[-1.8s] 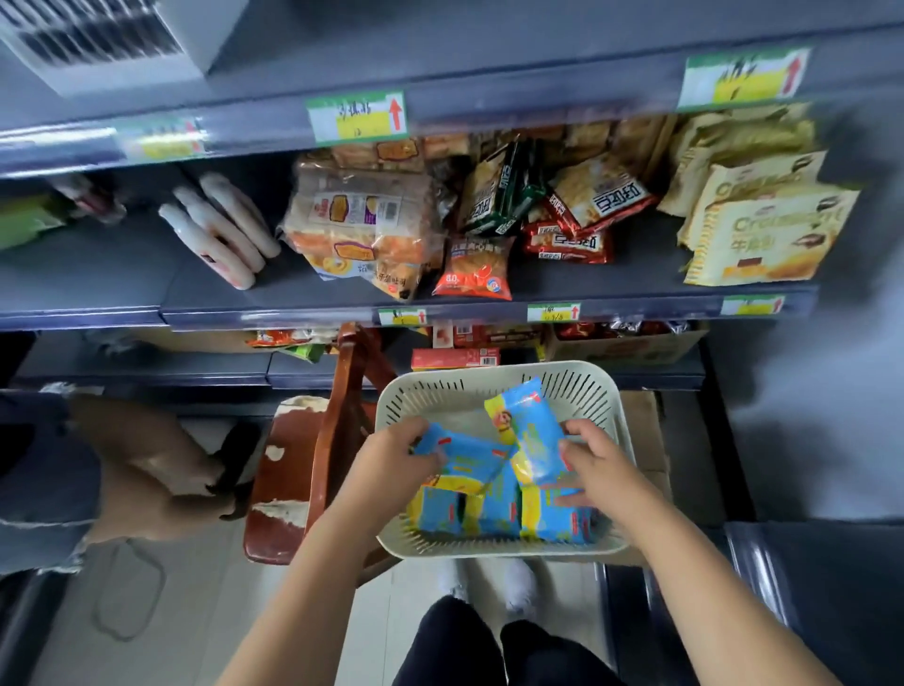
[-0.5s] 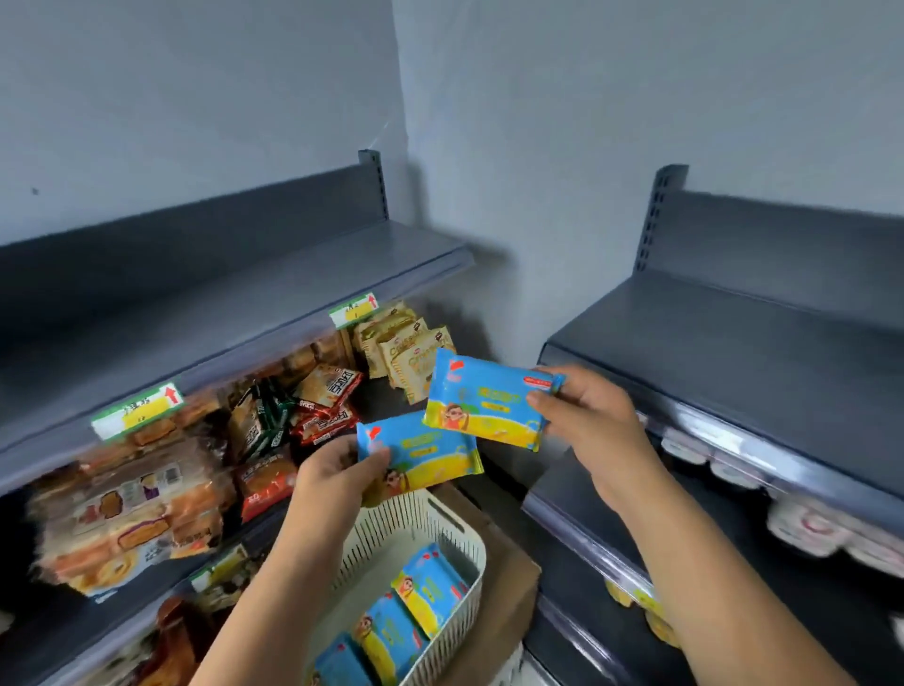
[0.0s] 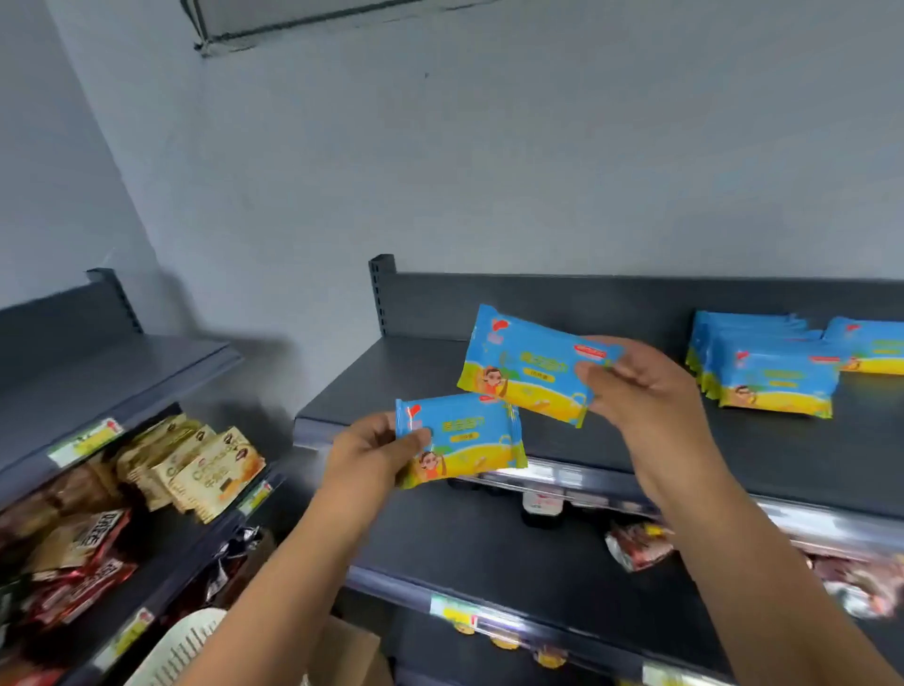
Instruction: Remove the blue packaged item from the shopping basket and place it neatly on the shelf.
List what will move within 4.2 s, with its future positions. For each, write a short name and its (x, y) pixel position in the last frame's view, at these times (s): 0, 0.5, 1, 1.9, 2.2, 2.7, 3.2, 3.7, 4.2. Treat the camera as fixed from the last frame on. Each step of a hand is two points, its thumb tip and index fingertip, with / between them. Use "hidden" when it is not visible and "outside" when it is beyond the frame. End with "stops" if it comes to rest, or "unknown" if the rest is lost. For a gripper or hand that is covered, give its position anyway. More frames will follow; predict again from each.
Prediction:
blue and yellow wipes pack: (460, 438) (827, 374) (816, 382) (804, 355) (804, 355) (804, 355) hidden hidden hidden
blue and yellow wipes pack: (534, 365) outside (898, 342) (795, 392) (787, 393) stops
left hand: (425, 438)/(429, 433) (779, 371)/(780, 357) (767, 374)/(749, 368) (751, 381)/(723, 374) (727, 347)/(706, 341) (603, 413)/(566, 404) (296, 603)/(265, 609) outside outside
right hand: (581, 369)/(579, 346) outside outside (840, 384)/(883, 343) (831, 367)/(846, 341) (613, 407)/(599, 385) (308, 578)/(300, 545) outside outside/(233, 676)

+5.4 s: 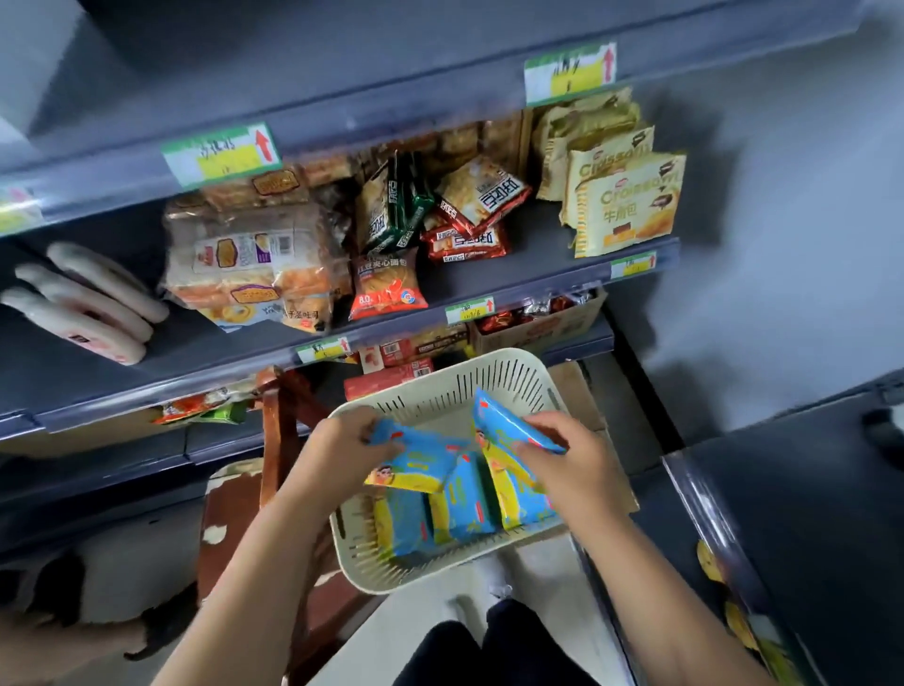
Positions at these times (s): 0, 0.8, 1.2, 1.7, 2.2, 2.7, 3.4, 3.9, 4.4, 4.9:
blue and yellow wipes pack: (417, 458) (707, 603) hidden hidden hidden hidden hidden hidden hidden hidden
blue and yellow wipes pack: (514, 436) outside hidden hidden hidden hidden hidden hidden hidden hidden
left hand: (398, 446)/(382, 446) (659, 557)/(667, 554) unknown

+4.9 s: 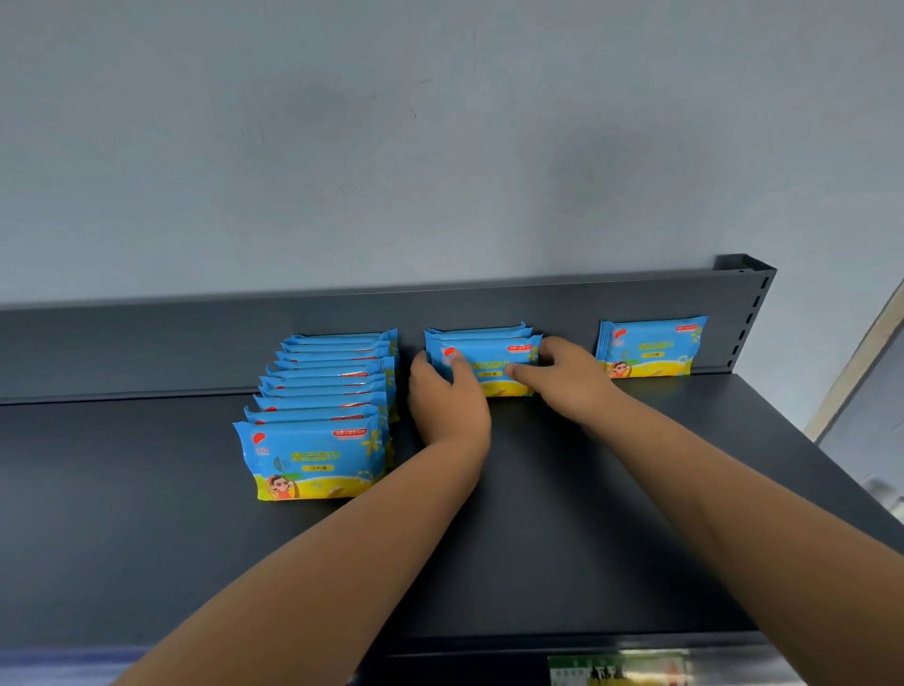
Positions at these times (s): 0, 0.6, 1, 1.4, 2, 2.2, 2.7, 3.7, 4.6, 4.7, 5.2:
left hand: (448, 349)/(429, 347) (438, 354)/(431, 358) (485, 376)/(450, 375) (480, 367)/(450, 354) (105, 562)/(67, 561) outside outside outside outside outside outside
right hand: (507, 365)/(517, 354) (502, 366)/(519, 362) (523, 356)/(559, 374) (538, 346)/(534, 323) (128, 556)/(151, 496) outside outside outside outside outside outside

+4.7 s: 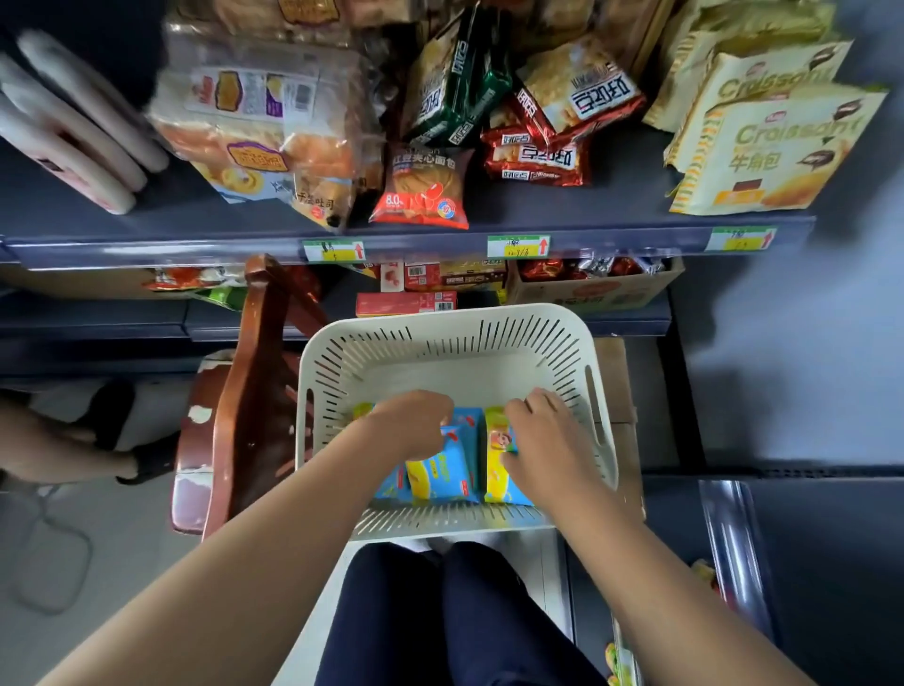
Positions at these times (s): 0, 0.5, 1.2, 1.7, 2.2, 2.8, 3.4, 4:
blue and yellow wipes pack: (445, 458) (423, 411) (511, 377) outside hidden hidden hidden hidden
blue and yellow wipes pack: (506, 457) (546, 404) outside hidden hidden hidden hidden hidden
left hand: (440, 435)/(443, 416) (402, 406)/(394, 398) (448, 360)/(452, 338) outside unknown
right hand: (511, 450)/(513, 422) (585, 410)/(572, 390) outside unknown

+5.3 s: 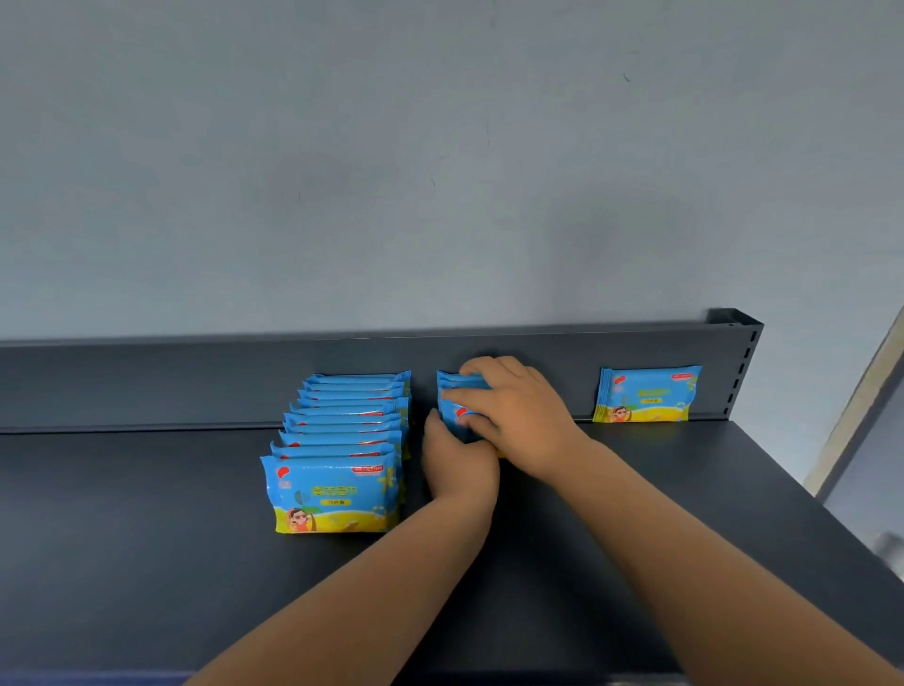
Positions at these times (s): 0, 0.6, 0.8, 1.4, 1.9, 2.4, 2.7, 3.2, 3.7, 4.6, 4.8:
blue and yellow wipes pack: (452, 406) (485, 394) (485, 394) hidden hidden hidden hidden hidden hidden hidden hidden
blue and yellow wipes pack: (466, 414) (494, 428) (492, 429) (497, 416) stops
left hand: (485, 434)/(466, 403) (464, 438)/(451, 413) (463, 432)/(440, 412) (539, 414)/(511, 377) (355, 490)/(313, 455) outside outside unknown
right hand: (465, 420)/(448, 394) (522, 413)/(516, 361) (519, 414)/(520, 363) (554, 393)/(555, 364) (384, 465)/(396, 440) outside outside outside outside outside outside

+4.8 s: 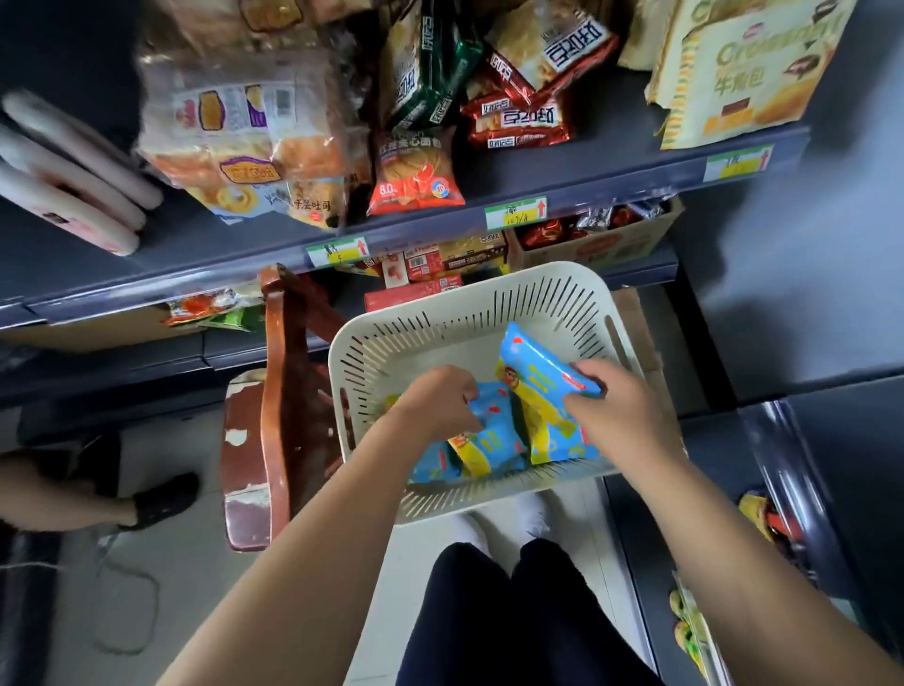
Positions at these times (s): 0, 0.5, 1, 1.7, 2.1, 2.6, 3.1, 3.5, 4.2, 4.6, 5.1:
blue and yellow wipes pack: (484, 430) (467, 386) (840, 491) hidden hidden hidden hidden hidden hidden hidden hidden
blue and yellow wipes pack: (545, 373) (592, 358) hidden hidden hidden hidden hidden hidden hidden hidden hidden
left hand: (483, 417)/(469, 402) (439, 365)/(433, 345) (689, 393)/(691, 344) unknown
right hand: (572, 400)/(563, 381) (650, 353)/(637, 335) unknown

